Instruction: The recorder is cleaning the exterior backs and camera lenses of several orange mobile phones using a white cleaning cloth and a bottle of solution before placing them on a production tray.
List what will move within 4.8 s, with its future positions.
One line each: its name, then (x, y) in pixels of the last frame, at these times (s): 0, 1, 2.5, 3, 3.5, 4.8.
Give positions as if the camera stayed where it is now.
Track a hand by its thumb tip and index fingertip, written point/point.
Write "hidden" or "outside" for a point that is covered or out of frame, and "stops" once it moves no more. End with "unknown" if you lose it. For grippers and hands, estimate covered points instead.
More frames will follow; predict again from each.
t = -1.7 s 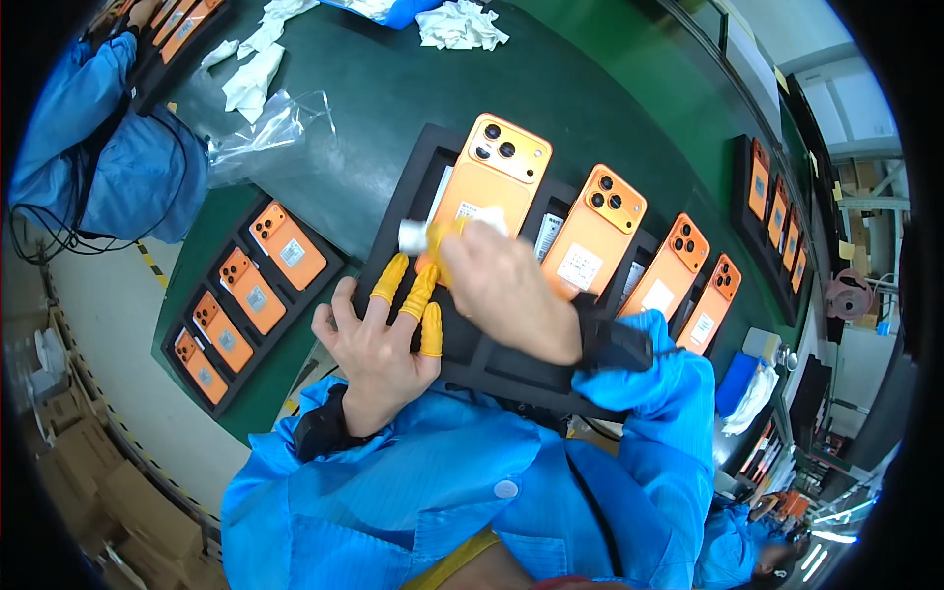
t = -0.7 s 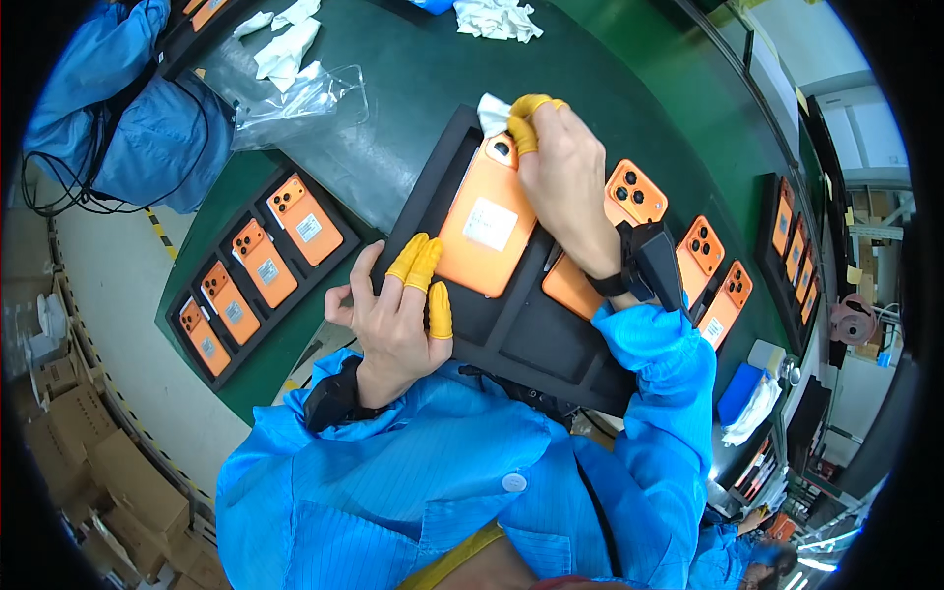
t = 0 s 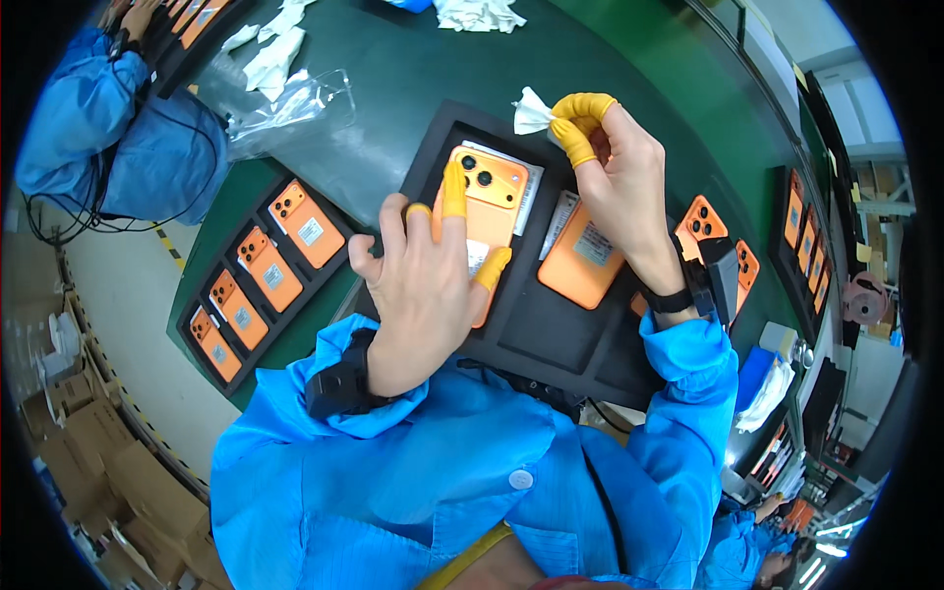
crumpled white cleaning cloth: (533, 112) (572, 116) (506, 279) (727, 378) stops
folded white cleaning cloth: hidden hidden hidden hidden (754, 391) (663, 343)
orange phone: (478, 229) (491, 185) (483, 101) stops
black foam tray: (561, 295) (561, 295) (561, 295) (576, 276) (536, 231) (544, 257)
left hand: (485, 257)/(447, 221) (476, 243)/(455, 205) (409, 254)/(416, 214) (513, 365)/(557, 349) (443, 294)/(471, 279) (672, 310)/(666, 319)
right hand: (566, 131)/(567, 113) (594, 133)/(598, 117) (535, 284)/(535, 269) (729, 385)/(740, 383) (759, 393)/(766, 390) (674, 361)/(671, 343)

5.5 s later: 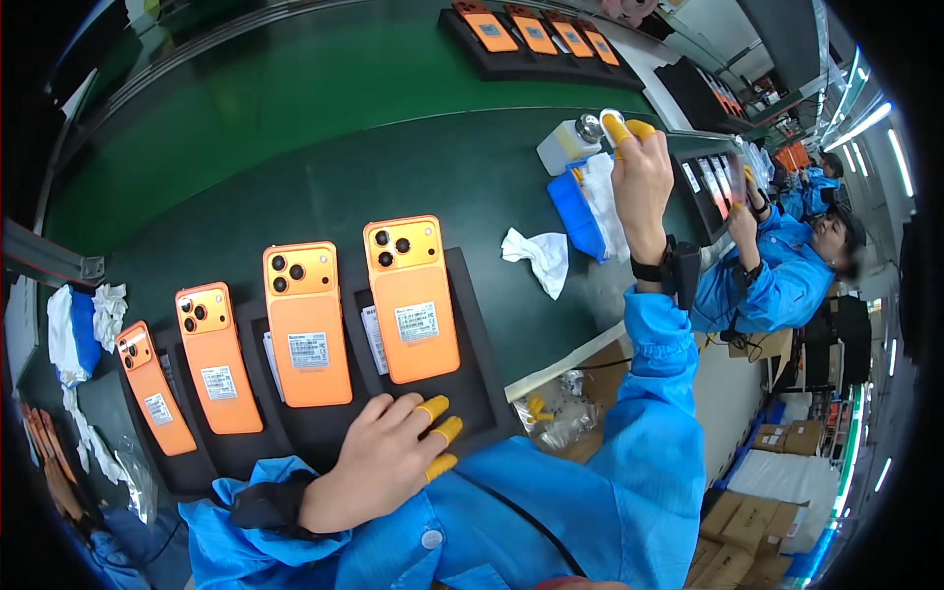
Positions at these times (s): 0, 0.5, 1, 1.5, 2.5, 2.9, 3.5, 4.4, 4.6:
folded white cleaning cloth: (614, 125) (622, 115) (430, 211) (420, 231) (422, 236) (449, 221) (443, 207) stops
left hand: (448, 464)/(446, 435) (428, 377)/(429, 345) (421, 389)/(401, 330) (418, 400)/(397, 356) (420, 400)/(397, 354) (423, 388)/(420, 353) (427, 339)/(427, 332) stops
right hand: (622, 149)/(618, 136) (628, 138)/(620, 118) (445, 239)/(414, 221) (436, 271)/(417, 250) (438, 273)/(414, 254) (467, 256)/(438, 234) (472, 223)/(440, 212) stops

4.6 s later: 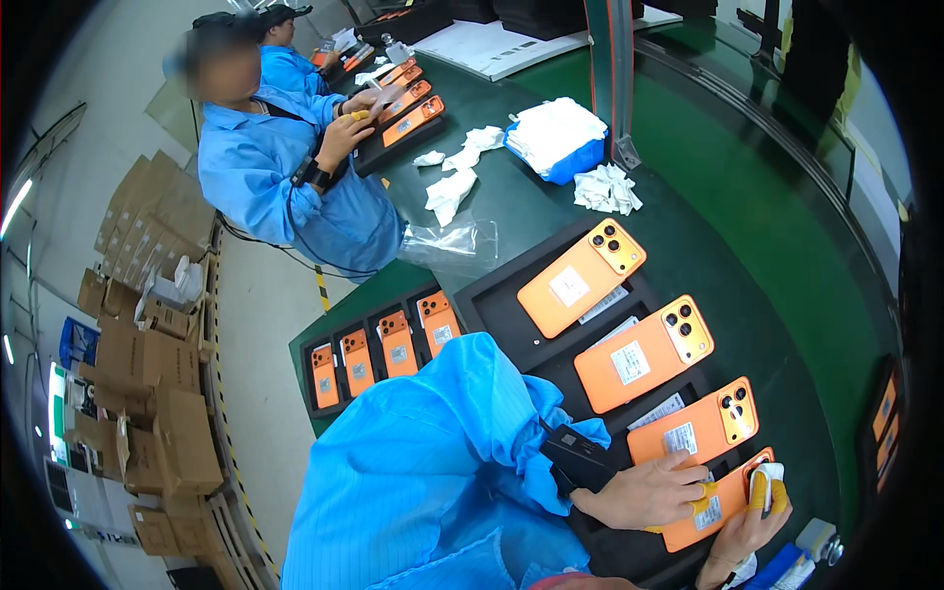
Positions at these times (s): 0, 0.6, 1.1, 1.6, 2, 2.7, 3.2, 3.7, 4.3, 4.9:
folded white cleaning cloth: (769, 478) (767, 471) (764, 474) (748, 473) (745, 482) (741, 479) (754, 478) (757, 466) (739, 477) (756, 480)
left hand: (672, 515)/(679, 509) (670, 516)/(678, 509) (668, 512)/(675, 506) (634, 521)/(677, 499) (626, 521)/(666, 495) (625, 521)/(660, 493) stops
right hand: (757, 501)/(765, 475) (750, 504)/(763, 469) (752, 502)/(761, 473) (724, 507)/(742, 475) (719, 509)/(737, 485) (717, 503)/(733, 483) (728, 498)/(742, 481) (732, 490)/(746, 471) (718, 502)/(731, 483) (729, 501)/(746, 482)

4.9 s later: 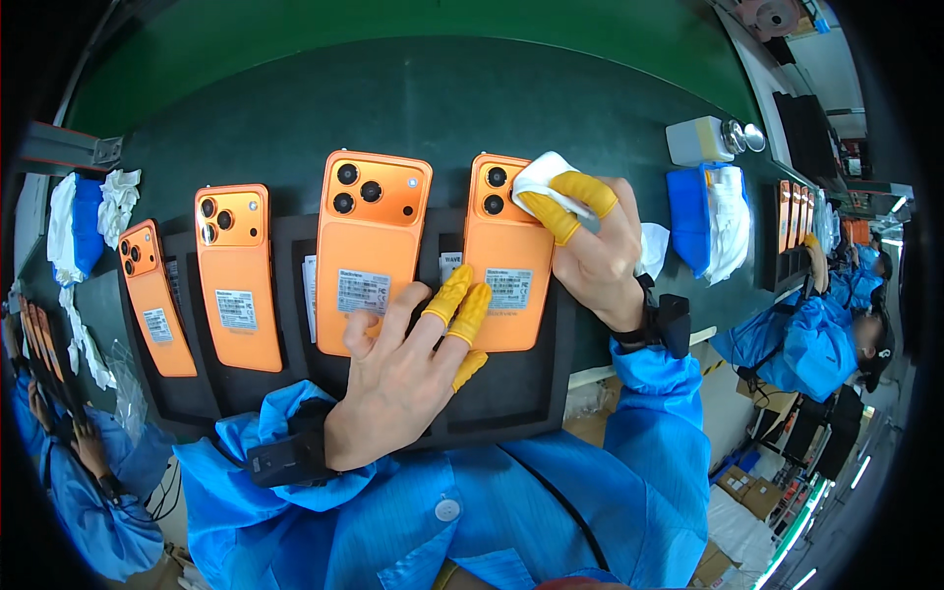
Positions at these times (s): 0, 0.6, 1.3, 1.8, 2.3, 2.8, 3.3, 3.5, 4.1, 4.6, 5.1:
folded white cleaning cloth: (546, 181) (556, 187) (565, 175) (547, 203) (718, 172) (746, 138) (409, 166) (413, 173) (424, 176) (404, 202) (451, 180)
left hand: (468, 364)/(456, 316) (469, 365)/(455, 320) (472, 351)/(458, 306) (470, 344)/(468, 289) (398, 460)/(391, 419) (428, 388)/(428, 359) (418, 353)/(403, 341) (427, 357)/(409, 334) (417, 361)/(403, 355) stops
right hand: (544, 227)/(534, 200) (553, 228)/(541, 202) (571, 212)/(552, 191) (549, 236)/(534, 213) (711, 200)/(713, 178) (743, 159)/(740, 130) (434, 210)/(410, 188) (433, 214)/(406, 192) (439, 219)/(412, 193) (442, 250)/(413, 227) (467, 233)/(438, 206)

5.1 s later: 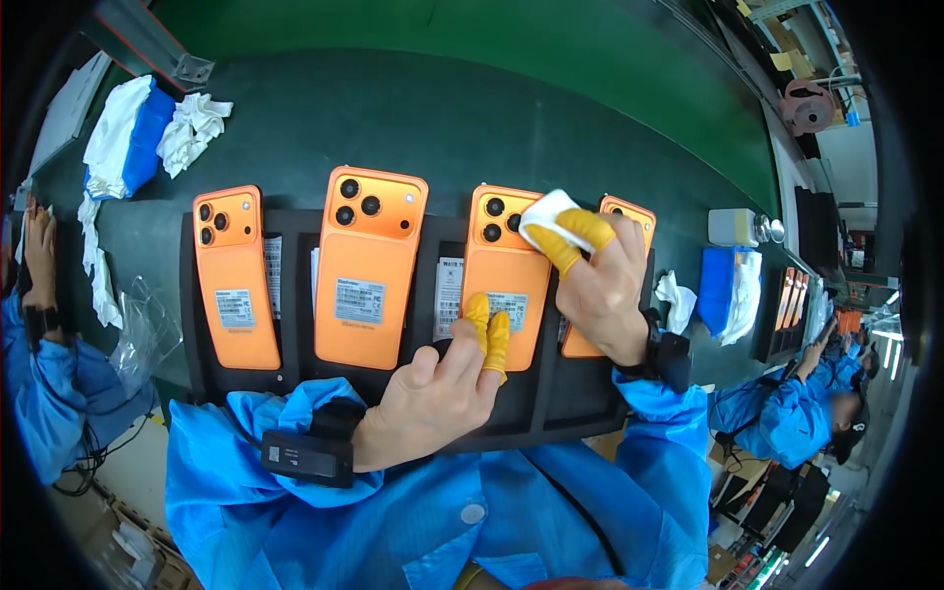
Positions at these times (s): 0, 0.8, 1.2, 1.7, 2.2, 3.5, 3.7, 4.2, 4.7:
folded white cleaning cloth: (550, 215) (527, 219) (528, 234) (564, 217) (544, 244) (409, 194) (397, 212) (428, 190) (400, 202)
left hand: (480, 371)/(465, 365) (474, 370)/(461, 365) (470, 374)/(467, 347) (470, 370)/(468, 343) (472, 382)/(471, 342) (400, 366)/(390, 345) (400, 372)/(388, 352) stops
right hand: (550, 263)/(537, 235) (536, 268)/(527, 241) (538, 279)/(533, 260) (571, 257)/(561, 236) (549, 290)/(537, 260) (430, 250)/(407, 222) (426, 266)/(401, 242) (452, 239)/(420, 211) (428, 250)/(398, 223)

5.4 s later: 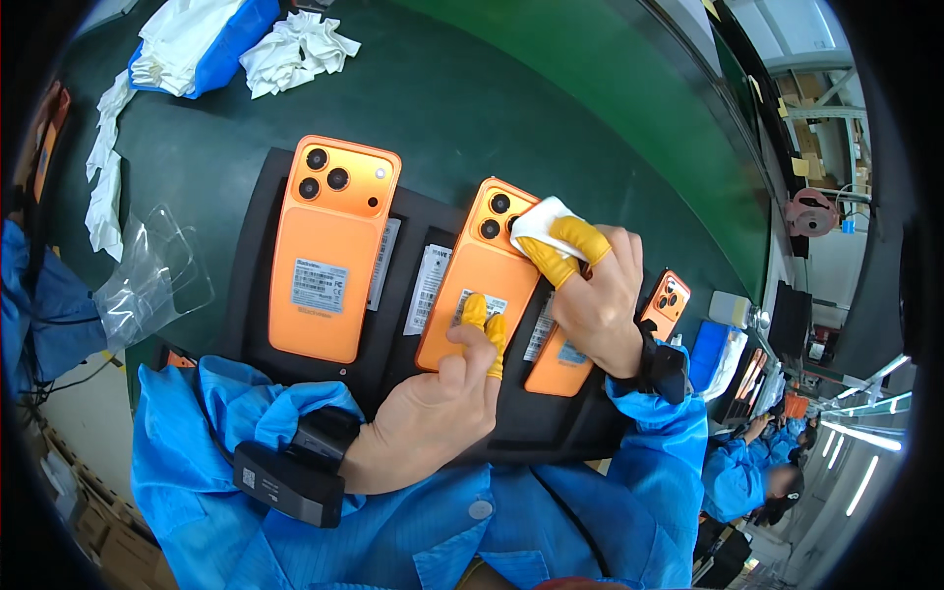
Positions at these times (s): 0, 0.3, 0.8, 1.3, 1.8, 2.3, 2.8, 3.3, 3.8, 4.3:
folded white cleaning cloth: (543, 224) (544, 227) (537, 222) (549, 236) (563, 248) (533, 197) (373, 141) (358, 165) (387, 166) (389, 189)
left hand: (459, 373)/(460, 360) (464, 375)/(456, 357) (465, 377)/(452, 361) (463, 375)/(452, 360) (464, 377)/(456, 359) (438, 348)/(419, 338) (433, 321)/(410, 313) (432, 319)/(411, 309) (433, 325)/(418, 315) (434, 327)/(419, 315)
right hand: (546, 266)/(534, 239) (551, 272)/(537, 241) (539, 280)/(530, 244) (554, 285)/(542, 250) (564, 298)/(554, 254) (554, 261)/(522, 217) (401, 205)/(386, 171) (398, 242)/(383, 199) (430, 224)/(409, 195) (429, 259)/(407, 215)

